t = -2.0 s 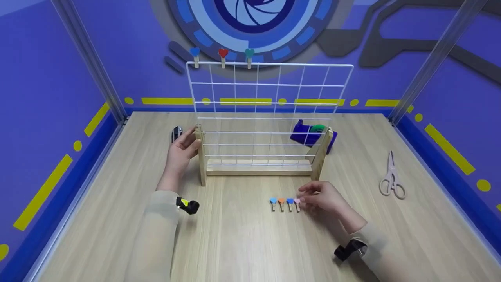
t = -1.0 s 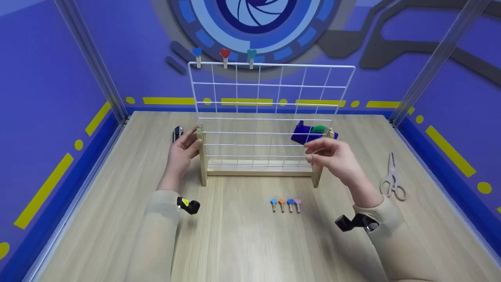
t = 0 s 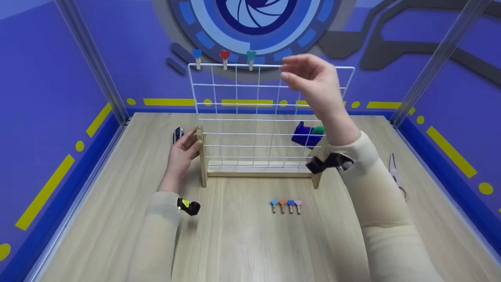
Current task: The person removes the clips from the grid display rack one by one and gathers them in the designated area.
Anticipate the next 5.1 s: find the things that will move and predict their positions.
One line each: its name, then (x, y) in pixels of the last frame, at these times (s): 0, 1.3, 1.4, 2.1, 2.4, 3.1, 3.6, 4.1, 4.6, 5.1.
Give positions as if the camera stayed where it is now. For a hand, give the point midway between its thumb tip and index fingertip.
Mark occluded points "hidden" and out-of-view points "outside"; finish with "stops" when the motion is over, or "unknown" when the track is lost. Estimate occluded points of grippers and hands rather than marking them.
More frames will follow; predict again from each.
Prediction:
green heart clip: (251, 60) (251, 61) (251, 61) (254, 57) (258, 60) (272, 94) (282, 126) (289, 168) (282, 206) (277, 224)
right hand: (285, 72) (254, 60) (254, 60) (258, 56) (261, 55) (273, 92) (284, 126) (290, 166) (282, 205) (278, 223)

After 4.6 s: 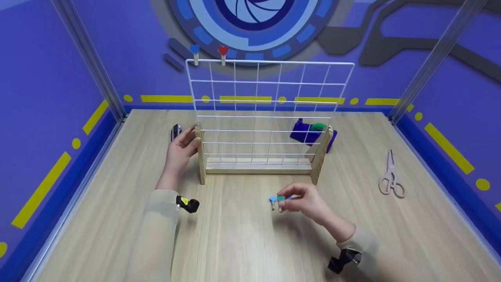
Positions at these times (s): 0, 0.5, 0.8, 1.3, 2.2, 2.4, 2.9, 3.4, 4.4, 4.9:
green heart clip: (281, 203) (276, 221) stops
right hand: (281, 202) (277, 219) (276, 221) (276, 222) (280, 208) (279, 201) (278, 170) (271, 122) (226, 49) (225, 55)

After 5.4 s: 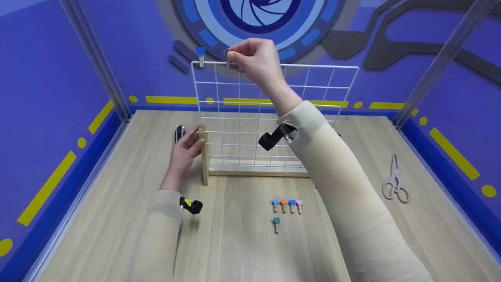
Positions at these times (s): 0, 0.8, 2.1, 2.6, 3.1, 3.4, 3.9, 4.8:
red heart clip: (229, 58) (235, 53) (276, 130) (286, 159) (291, 184) (292, 204) (288, 222) (285, 224)
right hand: (231, 58) (238, 51) (277, 130) (289, 158) (293, 184) (293, 203) (289, 221) (286, 223)

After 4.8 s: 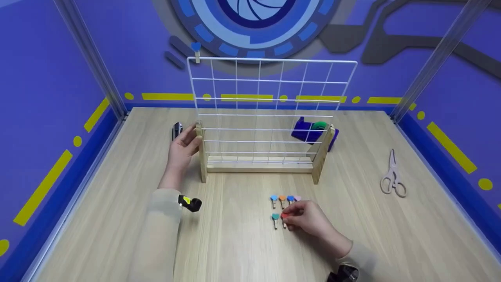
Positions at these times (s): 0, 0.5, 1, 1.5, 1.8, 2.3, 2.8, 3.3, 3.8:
right hand: (285, 219) (289, 215) (286, 202) (281, 177) (276, 152) (258, 109) (230, 64) (201, 45) (198, 52)

